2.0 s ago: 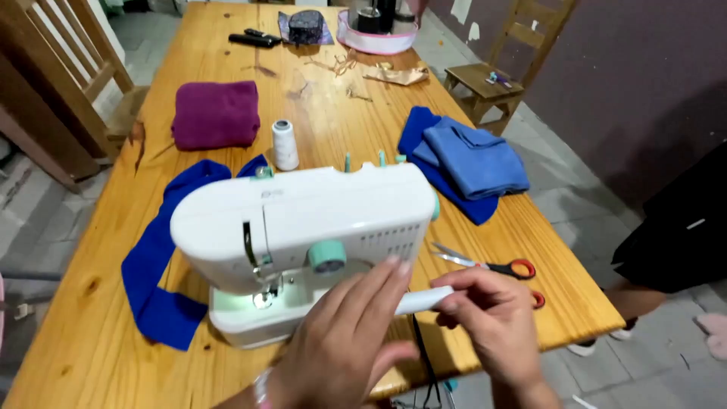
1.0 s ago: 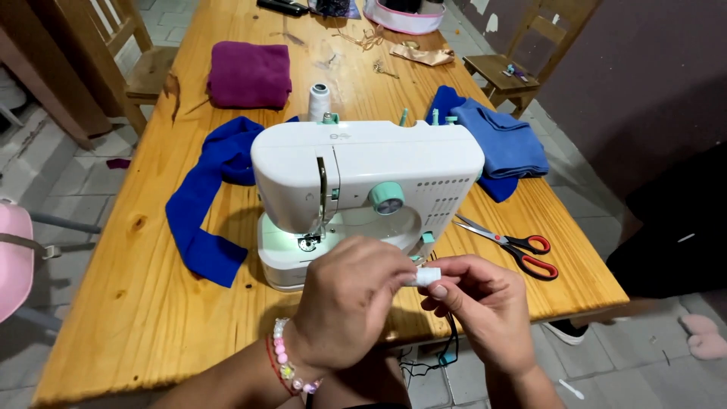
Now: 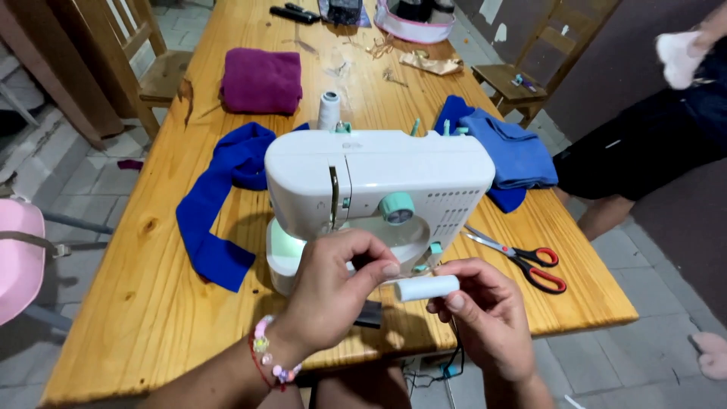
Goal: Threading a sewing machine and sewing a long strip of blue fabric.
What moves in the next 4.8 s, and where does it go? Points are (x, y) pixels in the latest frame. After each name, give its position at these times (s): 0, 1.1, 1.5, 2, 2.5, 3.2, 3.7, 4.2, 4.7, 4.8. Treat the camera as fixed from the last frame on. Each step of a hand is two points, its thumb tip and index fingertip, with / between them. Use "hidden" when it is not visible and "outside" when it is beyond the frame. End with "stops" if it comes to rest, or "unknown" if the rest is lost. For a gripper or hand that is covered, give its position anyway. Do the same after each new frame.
slim white thread spool: (426, 287) (427, 104) (420, 113) hidden hidden hidden hidden hidden hidden hidden
white thread strand: (389, 282) hidden hidden hidden (349, 119) hidden hidden hidden (349, 131) (351, 127)
left hand: (397, 263)/(393, 272) (409, 71)/(398, 84) (396, 86)/(383, 104) (365, 95)/(367, 98) (369, 117)/(376, 114) (390, 135)/(395, 130) (373, 114)/(367, 129) (346, 107)/(344, 118) (323, 123)/(323, 127) (334, 131)/(337, 118)
right hand: (452, 294)/(442, 272) (432, 84)/(431, 80) (427, 97)/(420, 84) (367, 139)/(361, 108) (386, 86)/(384, 86) (387, 146)/(372, 67) (377, 140)/(378, 104) (386, 131)/(382, 127) (370, 135)/(367, 129) (370, 131)/(368, 127)

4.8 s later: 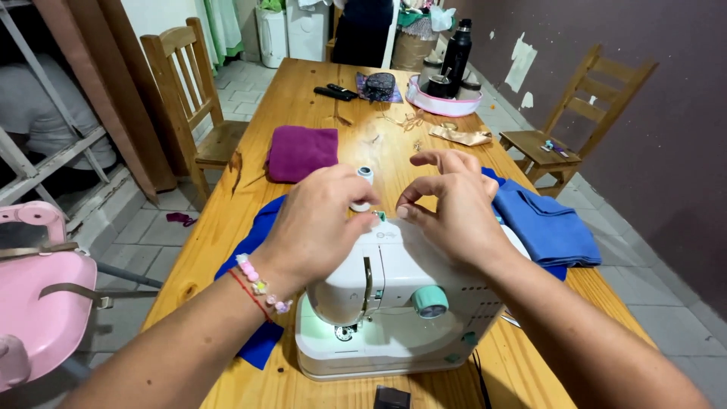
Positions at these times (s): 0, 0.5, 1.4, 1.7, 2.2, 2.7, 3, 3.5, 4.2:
white thread strand: (385, 214) (401, 212) (382, 215) stops
left hand: (369, 218)/(373, 206) (393, 210)/(398, 213) (360, 203)/(359, 213) (356, 213)/(352, 220) (354, 216)/(356, 222) (344, 217)/(363, 225) (336, 218)/(362, 228) (347, 211)/(376, 229) (356, 222)/(359, 245)

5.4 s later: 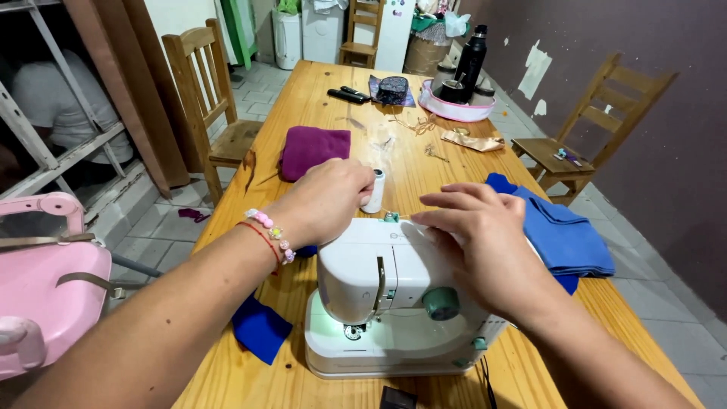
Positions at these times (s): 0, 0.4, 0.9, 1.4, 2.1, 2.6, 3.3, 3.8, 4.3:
white thread strand: hidden hidden hidden hidden (399, 323) (390, 368) (361, 372) (327, 388) (312, 395)
left hand: (356, 190)/(350, 207) (356, 209)/(359, 221) (351, 232)/(345, 248) (345, 252)/(355, 265) (396, 352)/(388, 355) outside outside outside outside
right hand: (431, 235)/(411, 222) (418, 216)/(393, 217) (392, 220)/(389, 215) (391, 214)/(393, 218) (440, 315)/(416, 307) (391, 336)/(384, 331) (371, 327)/(374, 333) (348, 345)/(348, 339) (319, 365)/(315, 361)

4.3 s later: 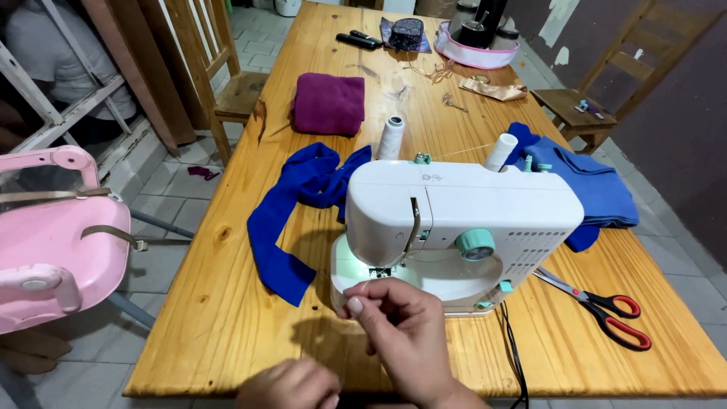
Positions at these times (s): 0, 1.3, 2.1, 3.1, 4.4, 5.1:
white thread strand: (344, 329) (413, 255) (422, 262) (431, 275) (423, 225) (420, 221)
left hand: (333, 396)/(329, 395) (397, 258)/(407, 260) (415, 255)/(417, 262) (423, 267)/(432, 275) (404, 238)/(411, 223) (407, 217)/(408, 226)
right hand: (353, 300)/(348, 298) (643, 220)/(637, 190) (587, 196)/(557, 227) (426, 282)/(420, 248) (452, 230)/(440, 224) (438, 226)/(427, 221)

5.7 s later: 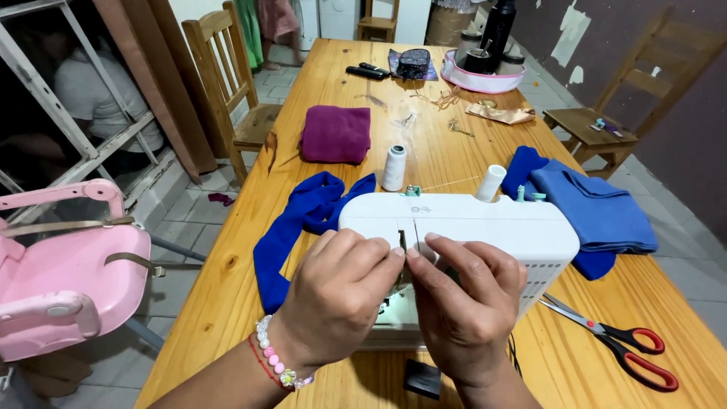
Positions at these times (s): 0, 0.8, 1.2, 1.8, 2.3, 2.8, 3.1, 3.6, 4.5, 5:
white thread strand: (406, 253) (404, 254) (405, 260) (402, 264) (407, 269) (422, 288) (410, 304) (402, 296) (412, 294) (415, 294)
left hand: (395, 266)/(398, 255) (388, 263)/(395, 255) (388, 261)/(391, 256) (381, 261)/(387, 257) (387, 260)/(393, 255) (403, 310)/(414, 285) (393, 319)/(406, 312) (378, 313)/(394, 308) (402, 306)/(401, 310) (423, 320)/(404, 320)
right hand: (423, 257)/(411, 253) (421, 254)/(412, 247) (426, 264)/(419, 263) (414, 276)/(414, 276) (418, 276)/(422, 277) (422, 301)/(428, 295) (468, 322)/(477, 294) (582, 249)/(568, 227) (593, 278)/(612, 238) (417, 319)/(419, 291)

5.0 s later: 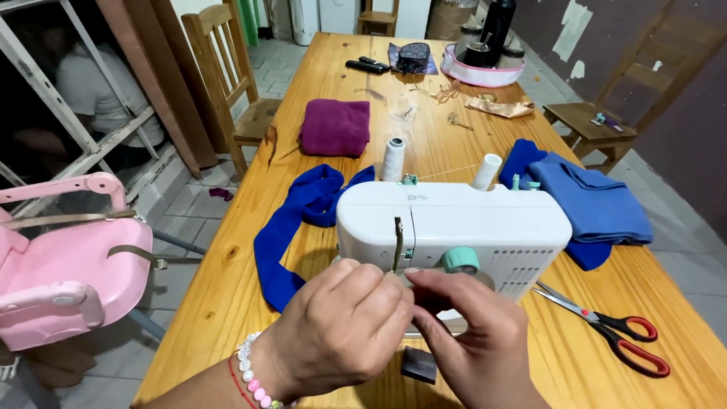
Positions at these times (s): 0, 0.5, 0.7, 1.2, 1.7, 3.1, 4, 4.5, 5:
white thread strand: (406, 279) (403, 278) (406, 250) (400, 230) (399, 227) (375, 257) (376, 253) (377, 252) hidden
left hand: (412, 302)/(394, 304) (395, 279)/(393, 290) (387, 255)/(383, 266) (379, 241)/(380, 233) (385, 239)/(388, 223) (356, 261)/(356, 271) (369, 267)/(372, 267) (362, 259)/(365, 254) (343, 259)/(349, 262)
right hand: (408, 304)/(410, 277) (418, 283)/(409, 280) (426, 239)/(431, 240) (418, 235)/(419, 237) (415, 234)/(414, 234) (387, 308)/(385, 292) (403, 281)/(400, 274) unknown

